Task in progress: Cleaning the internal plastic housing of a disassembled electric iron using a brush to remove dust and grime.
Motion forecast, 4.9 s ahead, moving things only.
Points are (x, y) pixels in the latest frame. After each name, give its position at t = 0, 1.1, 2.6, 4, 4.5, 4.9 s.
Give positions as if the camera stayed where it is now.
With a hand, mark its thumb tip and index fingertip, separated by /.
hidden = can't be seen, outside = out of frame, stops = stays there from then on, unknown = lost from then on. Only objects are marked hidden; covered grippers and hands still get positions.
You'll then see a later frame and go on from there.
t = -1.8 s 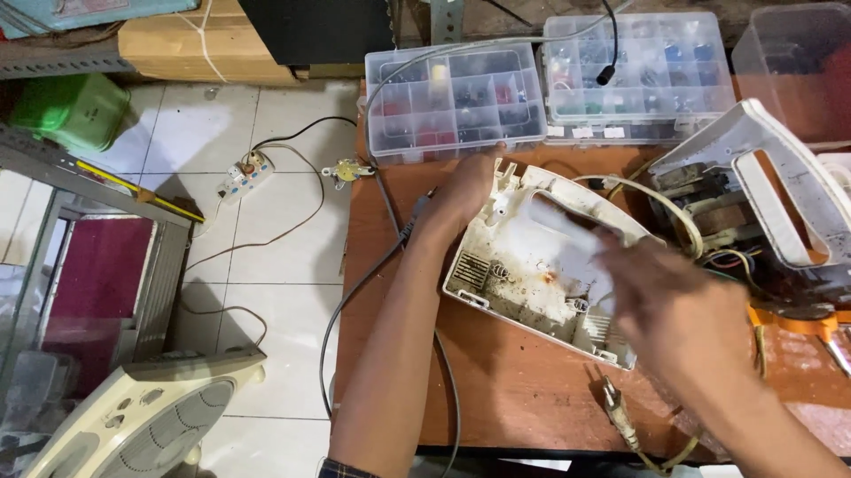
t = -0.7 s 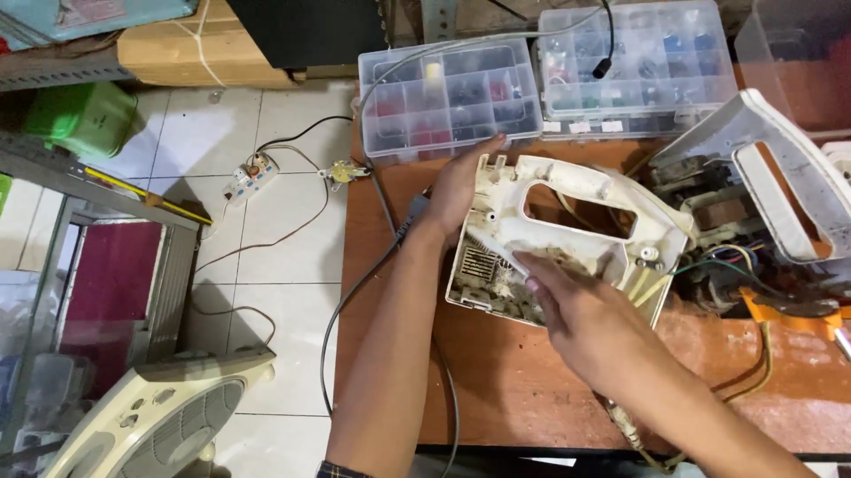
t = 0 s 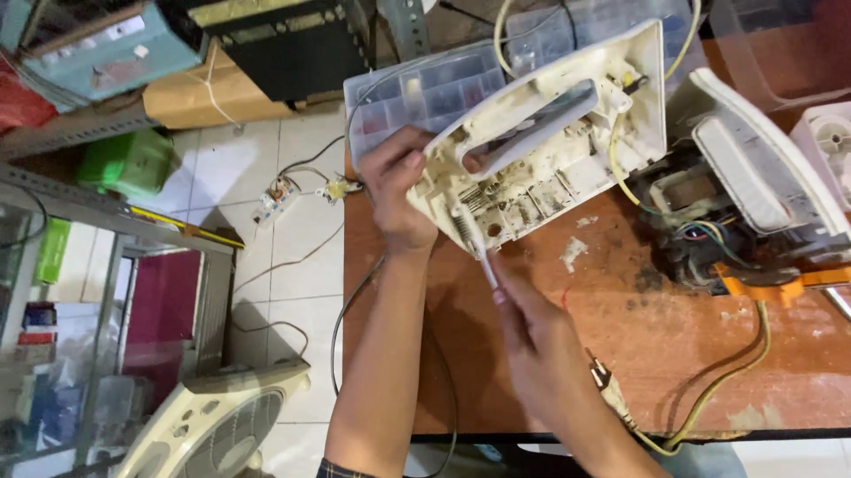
cream plastic housing shell: (545, 139) (521, 233) (501, 251) (491, 248) stops
white toothbrush: (481, 252) (508, 313) (494, 311) (496, 307) (492, 324) (485, 332)
left hand: (419, 159)/(448, 164) (423, 327)/(436, 297) (439, 341)/(418, 322) (413, 335)/(388, 318) (413, 334)/(388, 315) (412, 336)/(385, 310)
right hand: (497, 301)/(484, 254) (538, 351)/(517, 315) (540, 388)/(506, 316) (551, 341)/(518, 303) (552, 352)/(511, 320) (528, 357)/(502, 331)

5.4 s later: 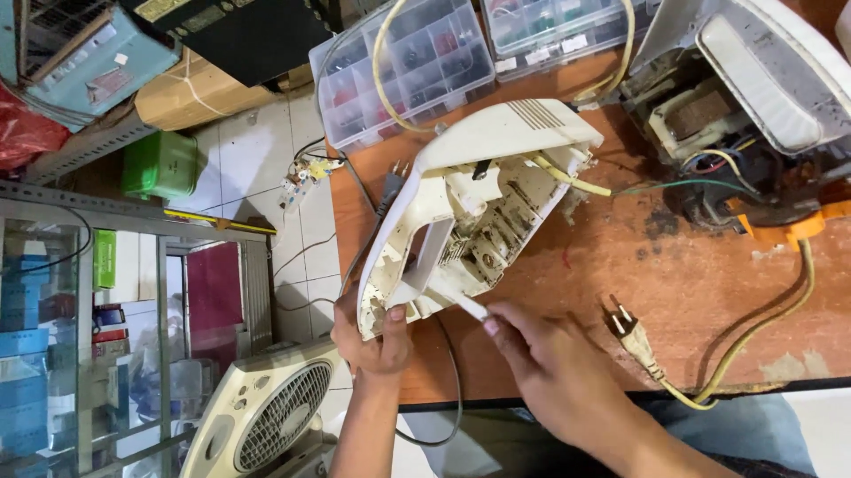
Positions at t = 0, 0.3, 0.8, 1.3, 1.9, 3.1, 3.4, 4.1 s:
cream plastic housing shell: (472, 212) (474, 211) (471, 208) (480, 235) (476, 229) (475, 234) stops
white toothbrush: (468, 305) (470, 305) (468, 322) (477, 297) (441, 270) (444, 289) (444, 282) (471, 321)
left hand: (392, 309)/(366, 289) (372, 319)/(365, 275) (368, 289)/(379, 276) (354, 251)/(395, 251) (334, 279)/(382, 250) (344, 291)/(390, 257) (343, 295)/(390, 262) (345, 308)/(379, 277)
right hand: (490, 327)/(491, 323) (489, 325)/(488, 351) (521, 356)/(506, 327) (553, 294)/(511, 284) (525, 286)/(478, 256) (510, 292)/(489, 276) (493, 292)/(476, 270) (524, 340)/(491, 316)

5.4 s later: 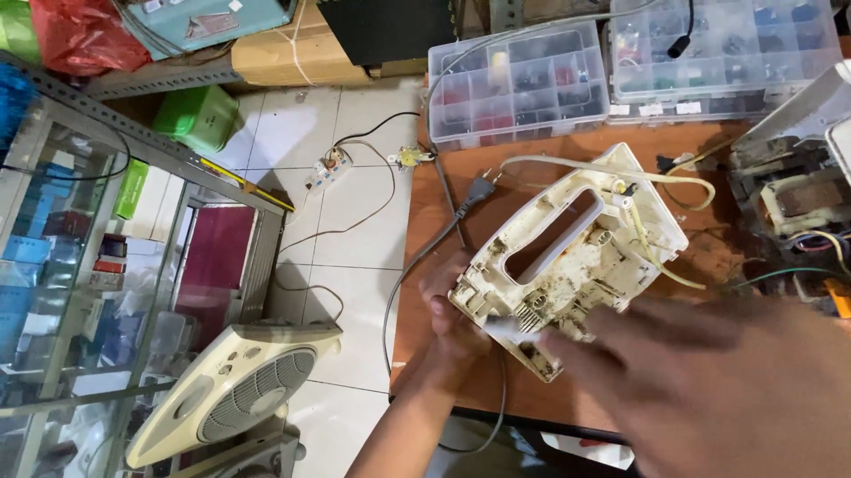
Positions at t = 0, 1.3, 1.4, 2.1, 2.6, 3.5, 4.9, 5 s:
cream plastic housing shell: (569, 259) (570, 259) (572, 257) (566, 256) (569, 257) (589, 275) (528, 271) (525, 265)
white toothbrush: (521, 333) (555, 338) (556, 336) (611, 275) (608, 302) (657, 303) (738, 315) (726, 330)
left hand: (499, 320)/(452, 305) (443, 283)/(468, 257) (442, 280)/(475, 260) (442, 270)/(469, 257) (455, 300)/(478, 302) (544, 364)/(512, 322) (425, 238)/(419, 262) (430, 227)/(427, 225)
right hand: (594, 374)/(561, 330) (616, 356)/(593, 326) (605, 355)/(591, 337) (648, 305)/(630, 278) (672, 351)/(642, 302) (664, 338)/(660, 310) (777, 372)/(790, 355) (767, 379)/(785, 363)

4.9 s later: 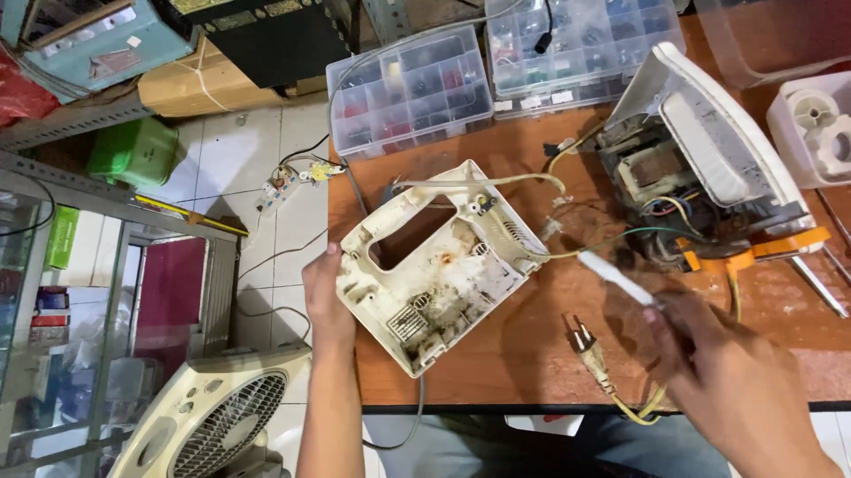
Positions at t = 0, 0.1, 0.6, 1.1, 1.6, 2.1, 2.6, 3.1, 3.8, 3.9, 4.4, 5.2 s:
cream plastic housing shell: (439, 266) (435, 261) (439, 261) (451, 284) (444, 274) (434, 257) (445, 257) (440, 254) (440, 249) (441, 245) (457, 270) (498, 241)
white toothbrush: (620, 280) (611, 295) (601, 287) (626, 301) (618, 293) (570, 257) (585, 265) (579, 263) (562, 257) (569, 253) (567, 264) (583, 237)
left hand: (333, 248)/(333, 272) (334, 238)/(339, 236) (428, 236)/(403, 168) (548, 279)/(528, 177) (546, 238)/(518, 167) (527, 179)/(519, 194) (535, 188)/(547, 188) (536, 195)/(547, 176) (555, 194)/(543, 171) (580, 215)/(537, 176) (585, 207)/(547, 179) (618, 146)/(560, 132)
right hand: (652, 326)/(664, 309) (644, 334)/(660, 317) (639, 316)/(639, 293) (661, 330)/(661, 308) (666, 328)/(660, 294) (611, 314)/(586, 245) (611, 300)/(601, 279) (610, 300)/(596, 284) (627, 307)/(593, 269) (625, 308)/(593, 250) (595, 286)/(593, 265) (591, 275)/(585, 244)

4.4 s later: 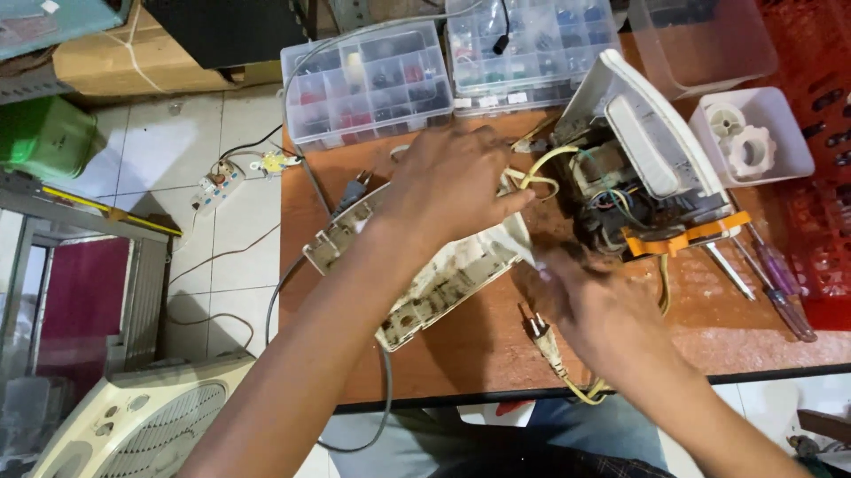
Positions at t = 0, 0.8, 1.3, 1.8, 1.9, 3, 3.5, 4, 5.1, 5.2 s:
cream plastic housing shell: (419, 259) (463, 226) (460, 212) (465, 227) (465, 227) (470, 249) (468, 236) (474, 231) (473, 243) (481, 237)
white toothbrush: (524, 254) (539, 226) (527, 247) (522, 212) (516, 214) (530, 208) (550, 254) (524, 225) (521, 277) (529, 260)
left hand: (541, 198)/(505, 172) (573, 138)/(520, 124) (583, 128)/(521, 109) (570, 171)/(500, 160) (568, 168)/(498, 154) (561, 173)/(506, 149) (509, 169)/(494, 132) (488, 152)/(481, 134) (473, 181)/(467, 151) (473, 179)/(463, 144)
right hand: (549, 274)/(547, 254) (548, 261)/(541, 233) (559, 292)/(547, 257) (554, 259)/(531, 208) (562, 268)/(538, 213) (591, 260)/(550, 218) (567, 293)/(557, 261) (557, 292)/(526, 234) (570, 325)/(537, 287) (561, 309)/(541, 280)

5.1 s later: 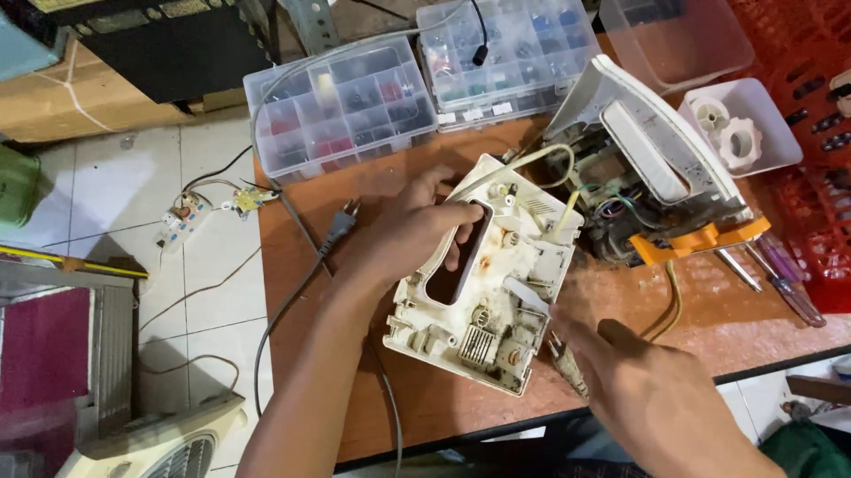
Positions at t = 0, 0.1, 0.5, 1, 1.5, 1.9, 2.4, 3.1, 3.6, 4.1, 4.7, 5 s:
cream plastic housing shell: (485, 275) (493, 268) (488, 281) (486, 275) (484, 272) (481, 275) (483, 273) (470, 261) (487, 246) (507, 263) (539, 214) (527, 219)
white toothbrush: (535, 300) (542, 281) (535, 292) (544, 295) (523, 291) (537, 322) (504, 310) (491, 331) (531, 283) (532, 307) (545, 316) (558, 295)
left hand: (478, 208)/(463, 173) (480, 207)/(457, 167) (500, 214)/(502, 167) (499, 210)/(501, 163) (495, 206)/(508, 175) (490, 207)/(494, 168) (490, 205)/(497, 185) (462, 195)/(461, 150) (457, 174)/(455, 138) (499, 215)/(502, 158) (502, 264)/(525, 203) (494, 271)/(530, 228)
right hand: (596, 348)/(554, 310) (584, 332)/(557, 302) (621, 347)/(550, 302) (652, 347)/(564, 294) (615, 347)/(553, 303) (624, 380)/(566, 325) (557, 372)/(525, 325) (544, 396)/(508, 352) (570, 343)/(544, 297) (615, 385)/(559, 315) (608, 381)/(561, 328) (575, 326)/(561, 286)

